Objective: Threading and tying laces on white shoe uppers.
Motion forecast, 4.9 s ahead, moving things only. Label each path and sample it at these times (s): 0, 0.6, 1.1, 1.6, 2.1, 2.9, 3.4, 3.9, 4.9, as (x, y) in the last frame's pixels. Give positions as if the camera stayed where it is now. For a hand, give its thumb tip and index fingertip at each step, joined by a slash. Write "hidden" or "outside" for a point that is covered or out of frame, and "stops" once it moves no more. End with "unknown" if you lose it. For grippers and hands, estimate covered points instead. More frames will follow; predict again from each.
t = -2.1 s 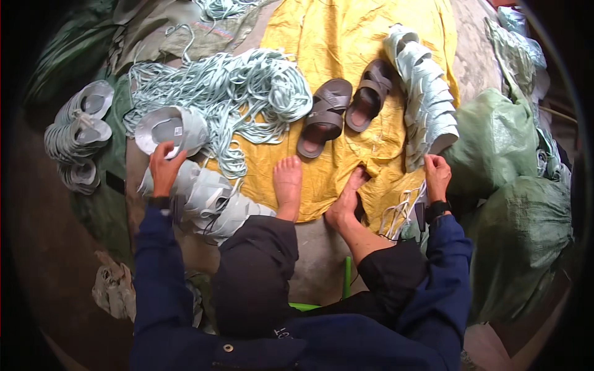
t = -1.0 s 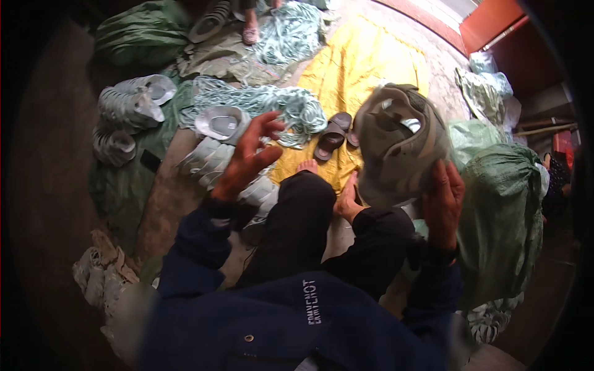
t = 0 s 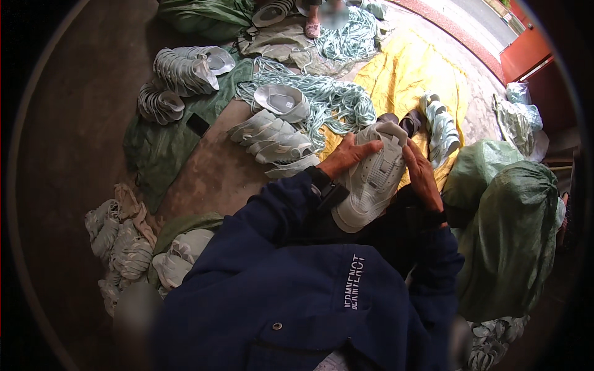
white shoe upper: (373, 176) (379, 186) (374, 174) (378, 162) (377, 160) (377, 180) (377, 180) (377, 180) (384, 180)
pale blue shoelace: hidden hidden hidden (318, 133) (317, 130) (451, 90) (527, 140) (401, 101) (388, 223)
left hand: (378, 143)/(375, 141) (390, 162)/(382, 151) (327, 126)/(323, 131) (317, 137)/(309, 134) (331, 139)/(327, 140) (478, 55)/(456, 70) (511, 55)/(464, 69) (395, 13)/(318, 55) (379, 214)/(373, 193)
right hand: (408, 148)/(401, 136) (415, 166)/(412, 155) (421, 173)/(417, 167) (424, 168)/(421, 170) (418, 168)/(418, 168) (449, 142)/(459, 121) (530, 232)/(518, 237) (436, 251)/(432, 251) (397, 206)/(397, 201)

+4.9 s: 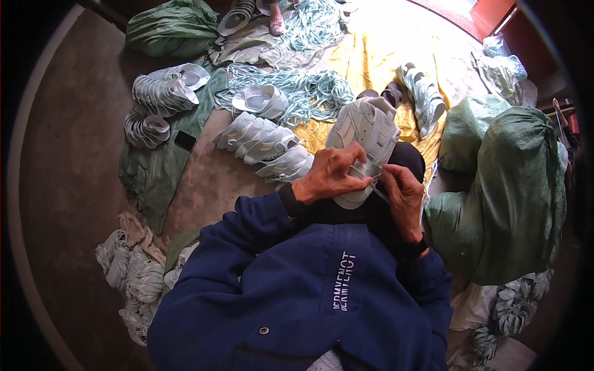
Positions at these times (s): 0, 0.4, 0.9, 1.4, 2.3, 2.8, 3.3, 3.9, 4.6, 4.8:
pale blue shoelace: (380, 193) (374, 185) (371, 176) (369, 172) (368, 169) (364, 165) (359, 127) (412, 66) (402, 129) (378, 161)
left hand: (368, 185)/(358, 165) (365, 182)/(366, 152) (365, 181)/(364, 155) (365, 181)/(364, 155) (367, 185)/(353, 153) (369, 184)/(352, 157) (377, 190)/(362, 156) (381, 180)/(375, 154) (324, 71)/(328, 87) (260, 55)/(259, 65)
right hand: (386, 173)/(385, 168) (382, 170)/(386, 169) (378, 166)/(383, 167) (379, 167)/(382, 164) (381, 169)/(383, 147) (372, 157)/(365, 143) (334, 7)/(339, 5) outside (485, 100)/(482, 119) (537, 114)/(535, 119)

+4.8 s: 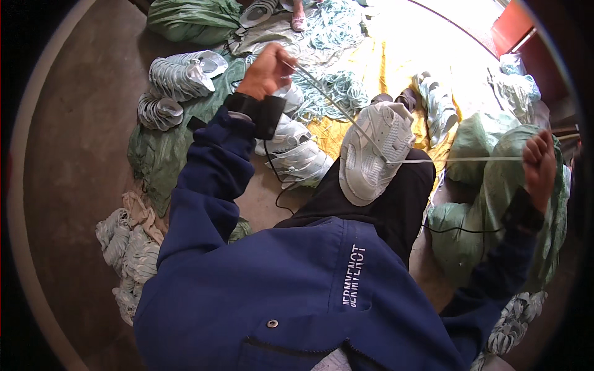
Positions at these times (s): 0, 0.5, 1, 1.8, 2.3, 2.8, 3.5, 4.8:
pale blue shoelace: (388, 161) (380, 151) (400, 176) (403, 180) (401, 186) (401, 194) (449, 128) (257, 114)
left hand: (284, 48)/(282, 57) (325, 106)/(339, 118) (385, 161)/(389, 182) (388, 204)/(398, 190) (387, 199)/(383, 214) (386, 214)/(380, 226) (406, 118)/(381, 159) (368, 78)/(349, 116)
right hand: (545, 132)/(543, 137) (445, 134)/(438, 145) (370, 197)/(368, 205) (394, 181)/(376, 178) (405, 178)/(388, 176) (414, 181)/(397, 176) (515, 134)/(501, 120) (382, 154)/(381, 148)

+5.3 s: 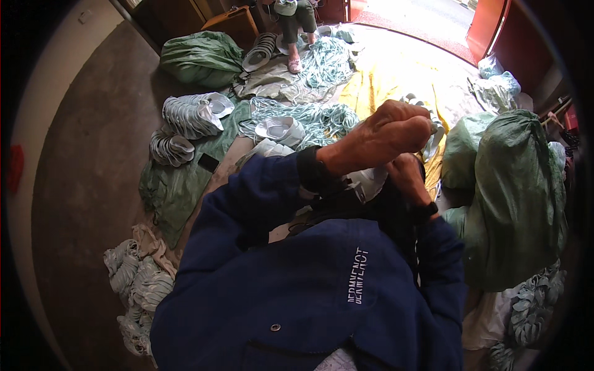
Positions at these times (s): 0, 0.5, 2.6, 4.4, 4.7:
white shoe upper: (371, 180) (379, 136) (357, 152) (366, 153) (364, 151)
pale blue shoelace: (382, 168) (406, 179) (439, 186) (375, 174) (375, 173)
left hand: (430, 125)/(412, 147) (479, 162)/(463, 162) (364, 163)/(360, 156) (369, 175)/(368, 167) (370, 173)/(368, 165)
right hand: (384, 160)/(383, 150) (381, 166)/(385, 151) (553, 191)/(549, 184) (384, 177)/(387, 178) (382, 173)/(385, 166)

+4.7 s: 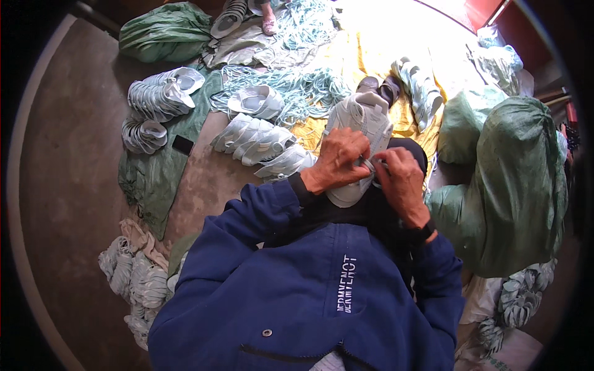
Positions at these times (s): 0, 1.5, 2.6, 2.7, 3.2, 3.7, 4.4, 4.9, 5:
white shoe upper: (357, 144) (356, 141) (370, 137) (369, 133) (359, 152) stops
pale blue shoelace: (369, 165) (392, 166) (401, 133) (403, 145) (377, 160) (312, 99) (290, 123) (323, 147) (321, 151)
left hand: (363, 164)/(361, 156) (371, 174)/(370, 164) (375, 184)/(381, 169) (373, 175)/(381, 159) (342, 139)/(342, 133) (292, 69)/(305, 86) (269, 60)/(291, 104) (273, 117)/(272, 142) (280, 138)/(268, 151)
right hand: (378, 164)/(382, 156) (484, 111)/(481, 114) (431, 106)/(430, 106) (446, 119)/(446, 122) (409, 136)/(407, 129) (336, 118)/(325, 118) (315, 138)/(311, 136) (396, 150)/(391, 150) (388, 149)/(385, 146)

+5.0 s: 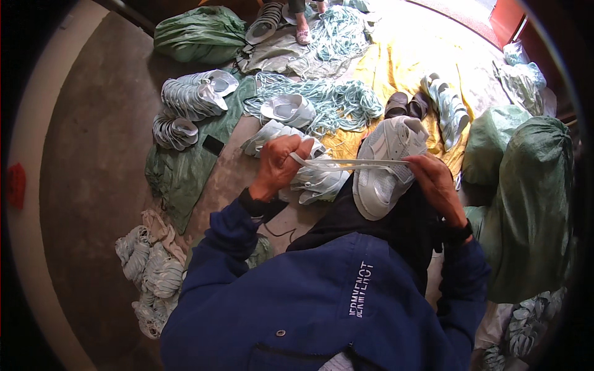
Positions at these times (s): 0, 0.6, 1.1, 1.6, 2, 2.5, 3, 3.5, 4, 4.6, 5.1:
white shoe upper: (387, 166) (387, 166) (382, 166) (380, 166) (382, 167) (392, 159) (395, 162) (399, 160) (390, 170) (393, 162) (396, 165)
pale blue shoelace: (349, 163) (395, 160) (386, 158) (383, 173) (385, 173) (383, 173) (381, 172) hidden hidden (420, 177) (404, 171)
left hand: (311, 147)/(299, 159) (394, 159)/(394, 162) (382, 156)/(377, 159) (378, 180)/(371, 179) (380, 179)/(372, 179) (382, 177)/(370, 177) (375, 182)/(378, 169) (379, 165)/(397, 147) (386, 161)/(384, 148) (377, 183)/(395, 160) (383, 176)/(383, 167)
right hand: (413, 165)/(410, 162) (400, 162)/(400, 157) (411, 156)/(406, 150) (395, 169)/(390, 168) (395, 169)/(391, 167) (389, 169)/(395, 169) (376, 171)/(390, 167) (377, 166)/(388, 157) (394, 175)/(391, 168) (465, 209)/(469, 195) (421, 179)/(425, 178)

